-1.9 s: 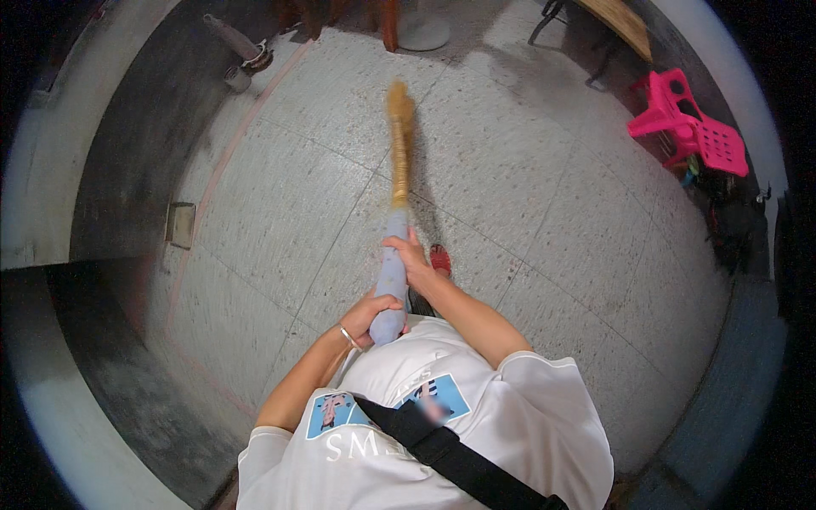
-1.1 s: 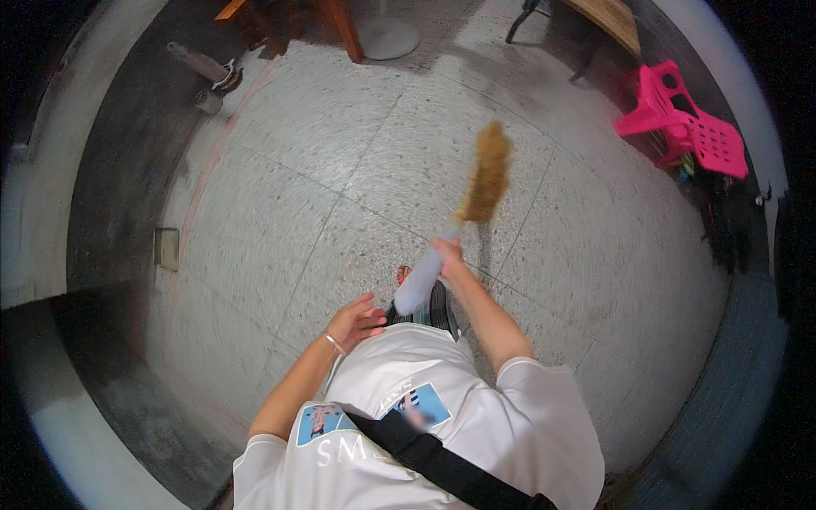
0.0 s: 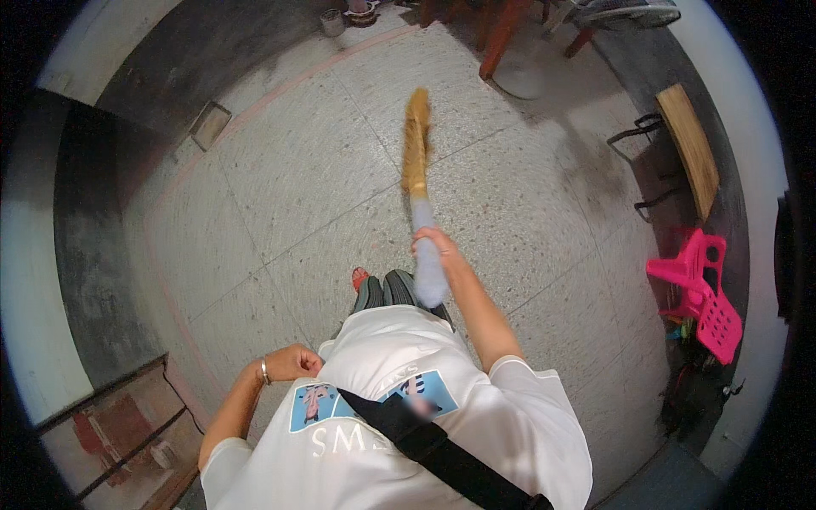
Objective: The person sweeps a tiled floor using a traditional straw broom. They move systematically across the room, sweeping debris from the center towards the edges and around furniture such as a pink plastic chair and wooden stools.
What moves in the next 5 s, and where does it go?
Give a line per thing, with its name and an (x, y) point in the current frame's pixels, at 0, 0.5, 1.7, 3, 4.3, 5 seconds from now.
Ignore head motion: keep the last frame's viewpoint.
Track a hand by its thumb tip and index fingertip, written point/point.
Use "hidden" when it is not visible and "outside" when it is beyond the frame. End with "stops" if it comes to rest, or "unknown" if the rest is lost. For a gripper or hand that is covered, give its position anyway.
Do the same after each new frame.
straw broom with gray wrapped handle: (420, 198) (456, 215) (426, 125) (388, 90) (301, 211) (333, 89)
left hand: (320, 381)/(315, 382) (311, 381)/(304, 380) (242, 196)/(239, 168) (298, 101)/(298, 60) (164, 484)/(144, 500) (118, 368)/(82, 383)
right hand: (417, 236)/(420, 228) (436, 245)/(439, 242) (418, 147)/(422, 148) (409, 112)/(416, 105) (297, 243)/(301, 245) (336, 110)/(340, 112)

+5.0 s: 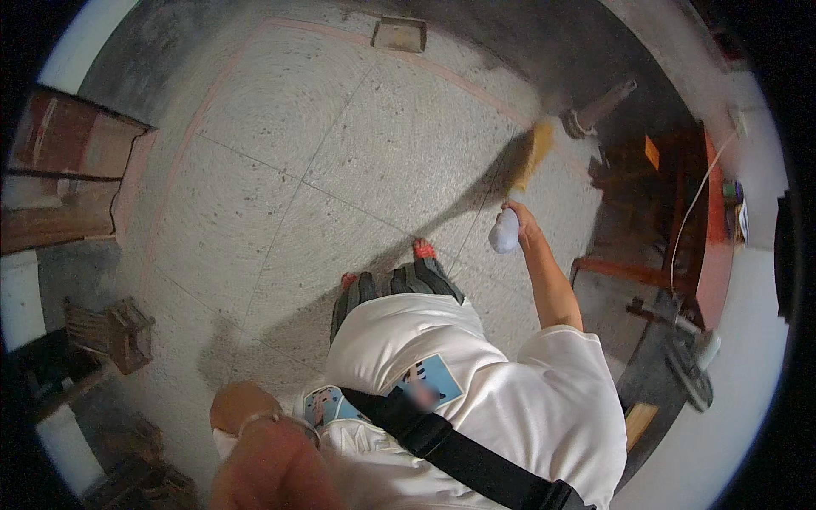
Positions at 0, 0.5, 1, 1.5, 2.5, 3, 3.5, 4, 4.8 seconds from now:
straw broom with gray wrapped handle: (518, 189) (463, 135) (477, 164) (450, 167) (465, 187) (400, 166) (369, 218) (339, 184) (314, 173)
left hand: outside (454, 285)/(452, 262) (434, 306)/(432, 290) (427, 324)/(422, 310) (442, 315)/(436, 304) (434, 322)/(426, 313) (407, 324)/(400, 313) (358, 336)/(354, 325) (317, 343)/(315, 332)
right hand: (500, 203)/(499, 206) (454, 157)/(459, 152) (472, 193)/(471, 195) (493, 206)/(483, 207) (503, 208)/(499, 205) (430, 191)/(428, 185) (407, 218)/(409, 219) (374, 207)/(378, 203) (340, 190)/(349, 193)

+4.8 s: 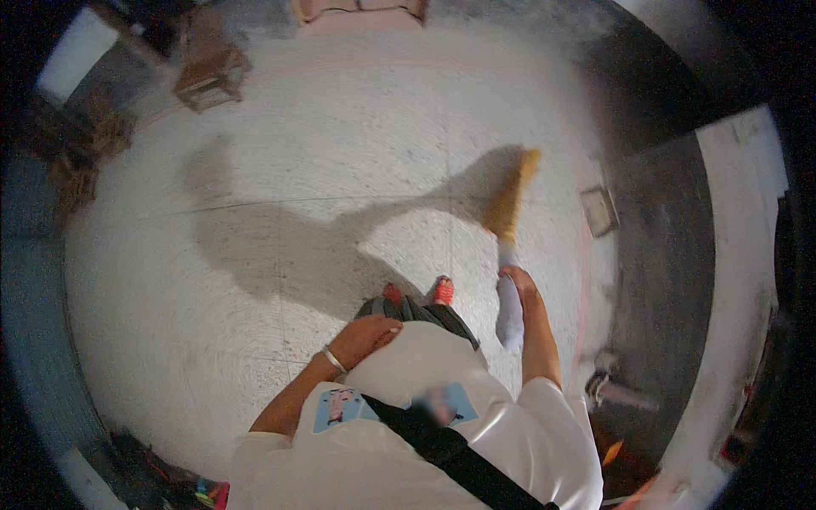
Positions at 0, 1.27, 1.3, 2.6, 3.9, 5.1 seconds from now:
straw broom with gray wrapped handle: (506, 242) (510, 177) (504, 175) (463, 147) (476, 59) (502, 54)
left hand: (395, 336)/(401, 327) (456, 247)/(460, 238) (456, 246)/(461, 237) (442, 193)/(447, 185) (453, 80)/(460, 79) (444, 33)/(453, 35)
right hand: (502, 272)/(500, 279) (514, 216)/(511, 217) (511, 214)/(507, 214) (471, 186)/(468, 184) (480, 83)/(477, 88) (503, 69)/(498, 74)

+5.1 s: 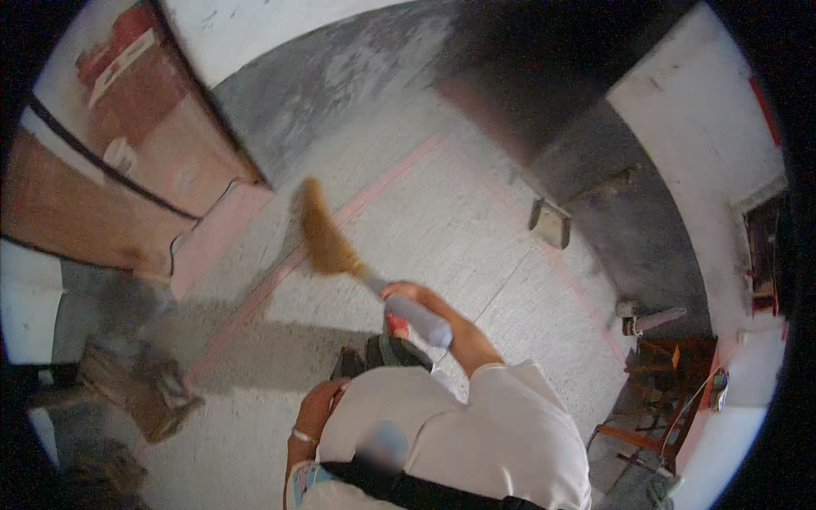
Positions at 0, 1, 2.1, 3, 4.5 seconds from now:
straw broom with gray wrapped handle: (366, 274) (464, 223) (482, 254) (423, 208) (480, 270)
left hand: (343, 394)/(347, 381) (370, 353)/(374, 338) (391, 347)/(396, 335) (386, 341)/(388, 324) (396, 270)/(408, 264)
right hand: (383, 295)/(382, 299) (472, 247)/(471, 252) (483, 281)/(483, 281) (419, 231)/(419, 231) (476, 299)/(478, 294)

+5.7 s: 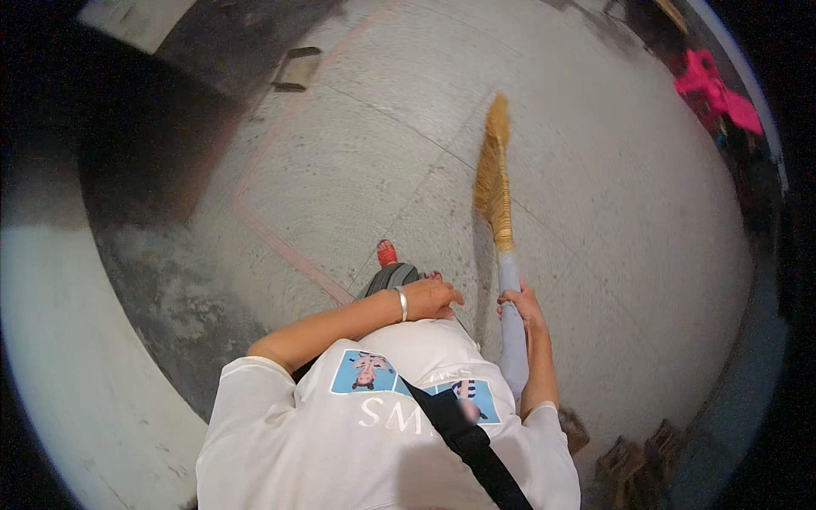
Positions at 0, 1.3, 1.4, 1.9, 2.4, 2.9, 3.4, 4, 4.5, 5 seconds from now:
straw broom with gray wrapped handle: (506, 251) (371, 234) (366, 246) (299, 204) (414, 326) (428, 375) (473, 386) (460, 343) (476, 380) (483, 372)
left hand: (450, 315)/(459, 303) (289, 297)/(312, 277) (282, 297)/(306, 280) (257, 292)/(271, 267) (306, 339)/(341, 316) (372, 387)/(393, 368) (395, 413)/(423, 380) (391, 393)/(413, 359) (419, 420)/(428, 395) (424, 421)/(439, 397)
right hand: (503, 296)/(506, 284) (340, 242)/(365, 244) (334, 250)/(353, 254) (279, 228)/(303, 219) (382, 297)/(389, 298) (411, 337)/(413, 331) (448, 366)/(451, 360) (425, 330)/(437, 327) (449, 366)/(455, 365) (455, 362)/(458, 357)

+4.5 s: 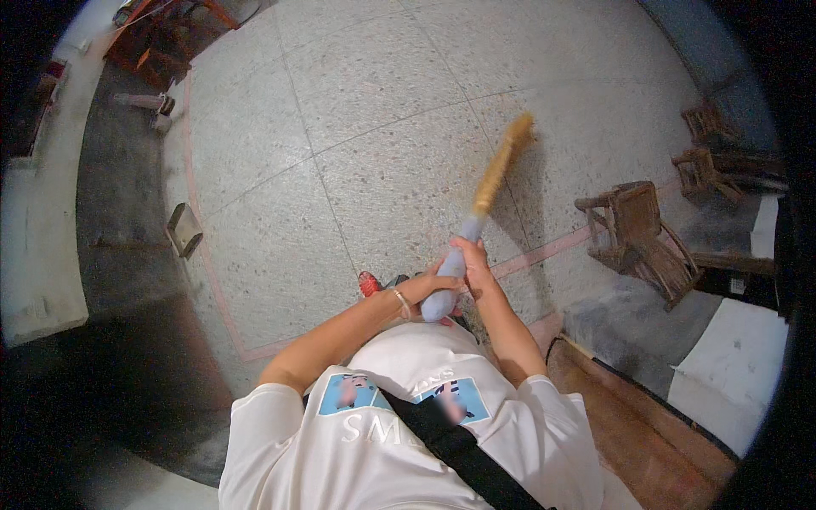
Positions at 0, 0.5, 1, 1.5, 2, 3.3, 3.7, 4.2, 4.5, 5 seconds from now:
straw broom with gray wrapped handle: (477, 215) (472, 203) (546, 215) (507, 119) (571, 153) (548, 82) (559, 111) (527, 62) (601, 101) (630, 112)
left hand: (464, 284)/(459, 269) (473, 283)/(467, 258) (520, 265)/(520, 256) (497, 165)/(492, 156) (551, 156)/(547, 166) (565, 118)/(549, 109) (534, 109)/(529, 119) (532, 91)/(513, 83) (589, 103)/(580, 104) (637, 125)/(621, 118)
right hand: (455, 240)/(463, 237) (452, 230)/(454, 227) (516, 228)/(523, 228) (480, 143)/(484, 142) (536, 158)/(539, 164) (525, 107)/(526, 109) (525, 113)/(524, 120) (505, 81)/(507, 85) (571, 106)/(574, 113) (615, 115)/(612, 118)

